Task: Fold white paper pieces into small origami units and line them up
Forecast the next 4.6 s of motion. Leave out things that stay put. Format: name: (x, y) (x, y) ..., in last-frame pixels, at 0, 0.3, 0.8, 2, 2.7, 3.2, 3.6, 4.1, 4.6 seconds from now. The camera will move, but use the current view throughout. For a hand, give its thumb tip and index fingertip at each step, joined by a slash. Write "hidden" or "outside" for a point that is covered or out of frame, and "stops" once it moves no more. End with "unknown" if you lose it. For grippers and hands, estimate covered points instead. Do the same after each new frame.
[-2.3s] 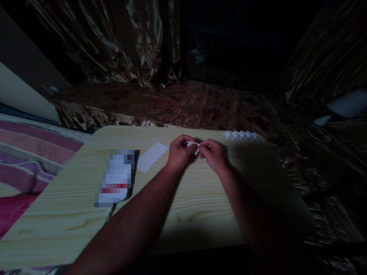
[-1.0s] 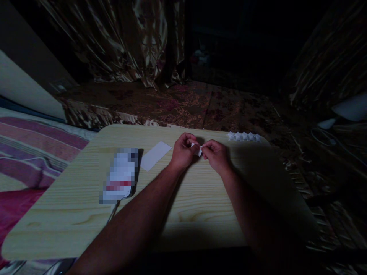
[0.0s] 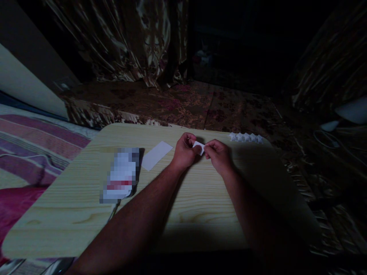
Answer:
left hand: (202, 148)/(195, 139) (203, 149)/(196, 138) (202, 149)/(196, 139) (203, 147)/(197, 138) (205, 148)/(202, 148) (206, 148)/(202, 141) stops

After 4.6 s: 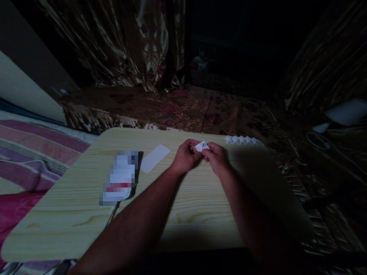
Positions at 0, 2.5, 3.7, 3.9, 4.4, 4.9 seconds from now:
folded white paper piece: (202, 147) (195, 141) (199, 147) (198, 148) (196, 151) (198, 152)
left hand: (205, 153)/(200, 146) (197, 148)/(192, 142) (197, 146)/(196, 143) (196, 147)/(196, 141) (196, 147)/(197, 144) (199, 148)/(198, 145)
right hand: (203, 150)/(205, 153) (165, 186)/(171, 188) (202, 148)/(203, 146) (204, 147)/(203, 142) (200, 152)/(200, 150) (201, 149)/(202, 150)

